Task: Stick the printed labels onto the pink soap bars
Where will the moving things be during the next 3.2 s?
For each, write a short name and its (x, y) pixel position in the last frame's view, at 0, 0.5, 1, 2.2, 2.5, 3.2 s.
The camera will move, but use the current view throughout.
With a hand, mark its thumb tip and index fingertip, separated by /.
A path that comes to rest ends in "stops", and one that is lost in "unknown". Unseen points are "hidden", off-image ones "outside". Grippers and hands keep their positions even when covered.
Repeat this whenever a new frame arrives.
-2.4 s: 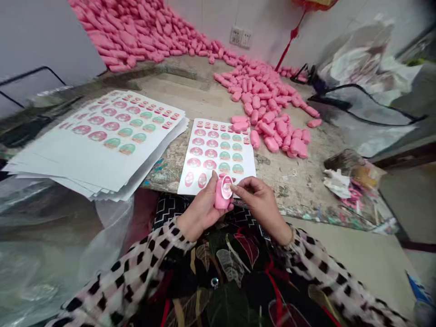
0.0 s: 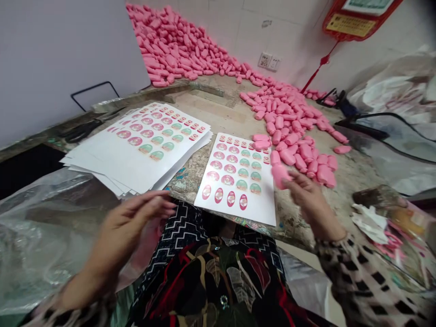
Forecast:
pink soap bar: (280, 175) (218, 202) (237, 226) (241, 229) (240, 228) (225, 213)
oval pink label: (243, 202) (243, 202) (243, 202) (243, 202) (248, 196) (229, 212)
left hand: (166, 199)/(169, 193) (235, 204)/(236, 196) (240, 230)/(246, 214) (240, 230)/(250, 211) (240, 231)/(250, 213) (222, 190)/(235, 200)
right hand: (284, 178)/(284, 172) (259, 202)/(253, 203) (255, 201)/(255, 203) (249, 201)/(253, 205) (253, 196)/(257, 200) (237, 213)/(241, 217)

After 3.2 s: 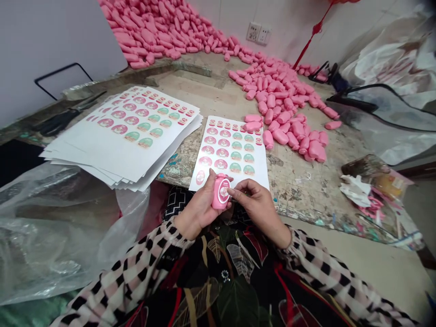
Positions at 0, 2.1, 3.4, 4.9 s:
pink soap bar: hidden (252, 153) (224, 205) (209, 189)
oval pink label: (226, 179) (226, 179) (226, 179) (213, 189)
left hand: (215, 170)/(229, 179) (173, 198)/(173, 180) (222, 208)/(232, 191) (204, 169)/(219, 174)
right hand: (231, 190)/(236, 194) (261, 153)/(260, 154) (234, 181)/(234, 183) (218, 187)/(224, 190)

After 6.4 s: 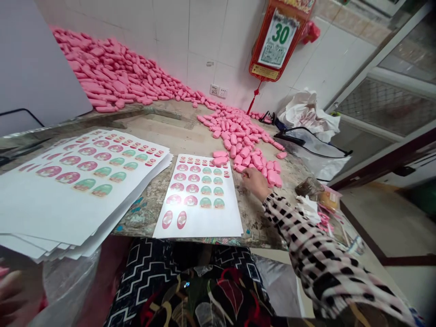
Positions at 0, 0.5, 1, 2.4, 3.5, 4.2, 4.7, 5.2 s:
pink soap bar: hidden (238, 167) (156, 254) (181, 252) (147, 258) (163, 239) (164, 241) (172, 245)
oval pink label: (181, 220) (181, 220) (181, 220) (181, 221) (183, 212) (161, 242) (163, 244) (173, 252)
right hand: (244, 177)/(242, 174) (237, 176)/(238, 172) (189, 231)/(186, 236) (187, 218)/(193, 221) (188, 211)/(196, 214) (170, 237)/(180, 236) (174, 239)/(181, 239) (176, 232)/(181, 237)

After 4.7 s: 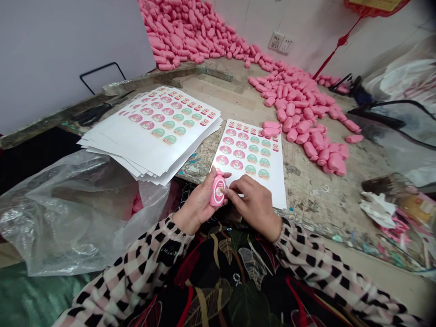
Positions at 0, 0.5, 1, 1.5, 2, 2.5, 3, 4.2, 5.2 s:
pink soap bar: (217, 190) (227, 194) hidden hidden hidden hidden hidden hidden hidden
pink soap bar: hidden hidden hidden (303, 146) (213, 203) (215, 201) (217, 200) (217, 199) (223, 201)
oval pink label: (219, 191) (230, 199) hidden hidden hidden hidden hidden hidden hidden
left hand: (217, 168)/(230, 175) (235, 182)/(234, 182) unknown
right hand: (228, 190)/(231, 192) (233, 184)/(233, 190) (304, 153)/(305, 150) (306, 154)/(307, 149) (227, 193)/(218, 187) (226, 172)/(227, 174) (225, 173)/(227, 175) (224, 176)/(224, 180) (222, 176)/(229, 180)

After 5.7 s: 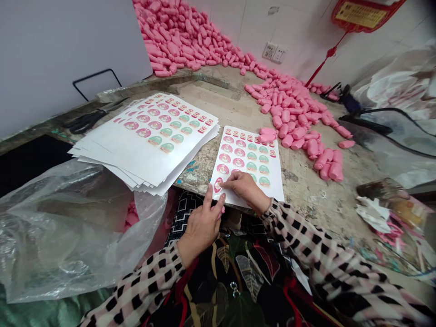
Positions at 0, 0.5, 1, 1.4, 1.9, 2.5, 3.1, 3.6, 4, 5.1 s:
pink soap bar: (222, 210) (222, 210) (220, 211) (203, 204) (215, 198) (217, 200) (221, 204) (221, 200) (214, 201) hidden
oval pink label: (218, 184) (219, 184) (228, 176) (225, 186) (218, 201) (218, 202) (223, 206) (221, 201) (213, 202) hidden
left hand: (219, 213)/(224, 196) (219, 214)/(224, 197) (219, 213)/(224, 196) (202, 186)/(213, 187) (212, 179)/(227, 184) (215, 179)/(228, 184) (212, 180)/(226, 187) (215, 180)/(227, 187) (212, 182)/(220, 188) (224, 200)/(218, 195)
right hand: (221, 185)/(228, 185) (222, 184)/(232, 182) (232, 177)/(238, 180) (231, 187)/(236, 190) (224, 200)/(229, 202) (223, 201)/(228, 202) (222, 204)/(231, 191) (224, 206)/(231, 191) (222, 228)/(232, 188) (270, 200)/(262, 201)

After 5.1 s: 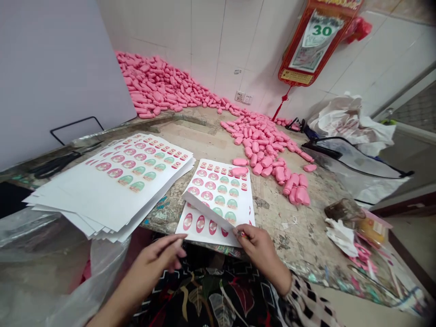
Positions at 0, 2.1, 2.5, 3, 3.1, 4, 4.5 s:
pair of pink soap bars: hidden (259, 201) (266, 235) (219, 253) (221, 253) (218, 263) (237, 226)
printed label sheet: (219, 191) (121, 172) (123, 175) (128, 175) stops
left hand: (184, 244)/(183, 237) (85, 200)/(72, 195) (74, 206)/(41, 192) (208, 249)/(211, 235) (217, 252)/(216, 241) (229, 261)/(233, 260) (246, 237)/(243, 231)
right hand: (239, 235)/(233, 237) (259, 202)/(256, 193) (269, 235)/(261, 226) (221, 254)/(216, 244) (221, 254)/(217, 244) (250, 237)/(241, 233) (262, 208)/(259, 208)

